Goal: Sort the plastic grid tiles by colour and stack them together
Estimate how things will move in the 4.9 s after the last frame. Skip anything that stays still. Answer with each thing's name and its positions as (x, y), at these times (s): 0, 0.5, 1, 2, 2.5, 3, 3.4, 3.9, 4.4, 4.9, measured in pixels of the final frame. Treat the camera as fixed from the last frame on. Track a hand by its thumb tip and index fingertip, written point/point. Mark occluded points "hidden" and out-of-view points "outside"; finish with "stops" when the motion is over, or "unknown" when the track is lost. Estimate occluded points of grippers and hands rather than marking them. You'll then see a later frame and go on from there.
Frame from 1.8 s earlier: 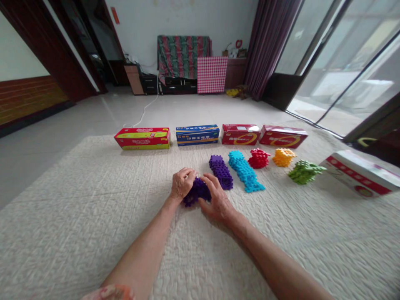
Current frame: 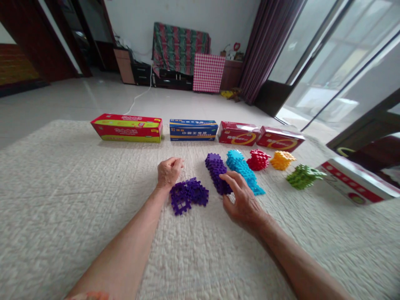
purple square tile with round hole: hidden hidden hidden (200, 192) (207, 236) (207, 238) (227, 191) stops
right hand: (228, 195)/(219, 177) (222, 199)/(211, 185) (205, 200)/(191, 184) (202, 201)/(194, 189) (214, 211)/(210, 217) (221, 241)/(202, 232) (235, 200)/(225, 182) (237, 199)/(227, 181) (213, 229)/(199, 221) (211, 224)/(200, 219)

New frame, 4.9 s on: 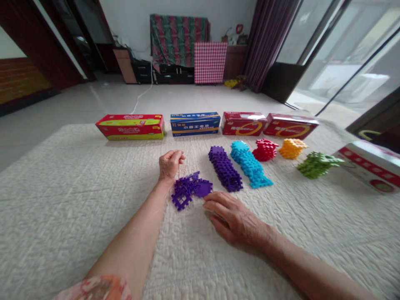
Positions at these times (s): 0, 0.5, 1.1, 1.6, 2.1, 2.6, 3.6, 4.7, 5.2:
solid purple square tile: (202, 188) (201, 191) (210, 200) (237, 186) (236, 186) hidden hidden hidden hidden
purple square window grid tile: hidden hidden hidden hidden hidden hidden (196, 196) (235, 190) (233, 189)
right hand: (216, 216)/(204, 212) (206, 201)/(197, 185) (215, 200)/(206, 192) (245, 184)/(234, 179) (243, 184)/(237, 174) (216, 196)/(205, 190) (208, 197)/(202, 191) (240, 198)/(235, 182) (241, 196)/(234, 183)

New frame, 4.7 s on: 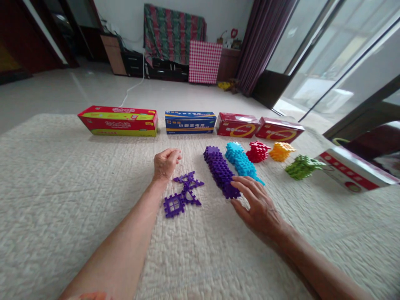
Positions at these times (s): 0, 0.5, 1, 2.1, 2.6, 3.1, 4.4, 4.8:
purple square window grid tile: (174, 205) (174, 205) (174, 205) (232, 192) (231, 192) (231, 192) hidden hidden
purple triangular tile: (191, 197) (191, 197) (191, 197) (191, 197) (191, 197) (191, 197) (196, 222) (200, 211)
left hand: (179, 151)/(181, 154) (179, 151)/(181, 154) (174, 149)/(177, 152) (177, 150)/(179, 152) (177, 150)/(180, 152) (178, 150)/(181, 153) (188, 188)/(197, 184) (187, 187)/(196, 184)
right hand: (235, 199)/(230, 183) (236, 197)/(230, 184) (196, 212)/(185, 208) (244, 193)/(233, 185) (243, 193)/(238, 183) (223, 213)/(211, 206) (196, 222)/(191, 210) (203, 208)/(199, 207)

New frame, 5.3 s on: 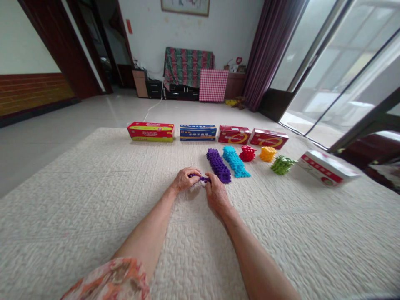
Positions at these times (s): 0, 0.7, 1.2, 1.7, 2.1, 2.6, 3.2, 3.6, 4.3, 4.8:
purple triangular tile: (204, 179) (205, 180) (226, 180) (224, 181) (226, 180) (226, 180) (226, 180) hidden hidden hidden
purple triangular tile: hidden (194, 182) (196, 180) (196, 180) (198, 182) (196, 184) (201, 185) (229, 183) (226, 184) (231, 183)
left hand: (198, 178)/(201, 178) (200, 179)/(201, 182) (197, 174)/(200, 173) (192, 170)/(195, 169) (197, 179)/(199, 179) (191, 167)/(196, 166) (192, 167)/(195, 167) (192, 168)/(195, 167) (192, 180)/(198, 180) (191, 179)/(201, 173)
right hand: (209, 183)/(205, 175) (208, 185)/(203, 178) (232, 184)/(226, 174) (231, 185)/(222, 173) (227, 185)/(219, 177) (205, 192)/(197, 183) (207, 187)/(199, 180) (232, 187)/(226, 178) (232, 188)/(224, 179) (204, 188)/(196, 180)

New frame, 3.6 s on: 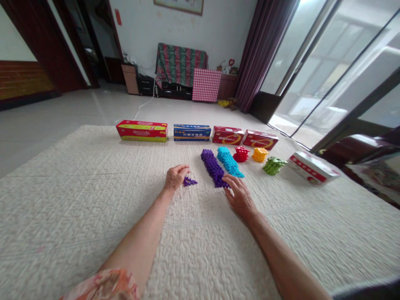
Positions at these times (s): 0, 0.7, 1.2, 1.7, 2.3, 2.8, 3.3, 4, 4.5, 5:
purple triangular tile: (189, 182) (190, 183) (190, 183) (188, 186) (196, 188) (222, 185) (222, 185) (227, 184) stops
left hand: (187, 169)/(190, 168) (186, 182)/(193, 182) (185, 181)/(195, 175) (180, 170)/(186, 167) (181, 169)/(186, 168) (182, 170)/(186, 169) (182, 170)/(186, 169) (180, 169)/(184, 169) (166, 161)/(170, 159) (143, 135)/(146, 132)
right hand: (227, 188)/(221, 180) (227, 190)/(219, 180) (200, 190)/(191, 182) (196, 190)/(185, 184) (202, 188)/(192, 182) (228, 188)/(221, 176) (226, 190)/(220, 178) (205, 196)/(197, 191) (183, 168)/(178, 166) (170, 151)/(162, 144)

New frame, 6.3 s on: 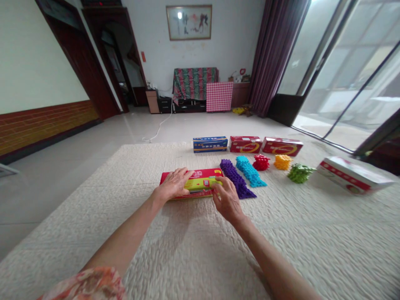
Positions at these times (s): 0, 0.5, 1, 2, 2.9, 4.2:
left hand: (188, 190)/(195, 174) (187, 187)/(193, 174) (189, 173)/(192, 170) (171, 161)/(175, 154) (183, 165)/(186, 165) (191, 168)/(192, 165)
right hand: (215, 191)/(210, 188) (219, 191)/(212, 185) (219, 194)/(213, 187) (219, 193)/(213, 185) (220, 183)/(214, 180) (245, 193)/(244, 188)

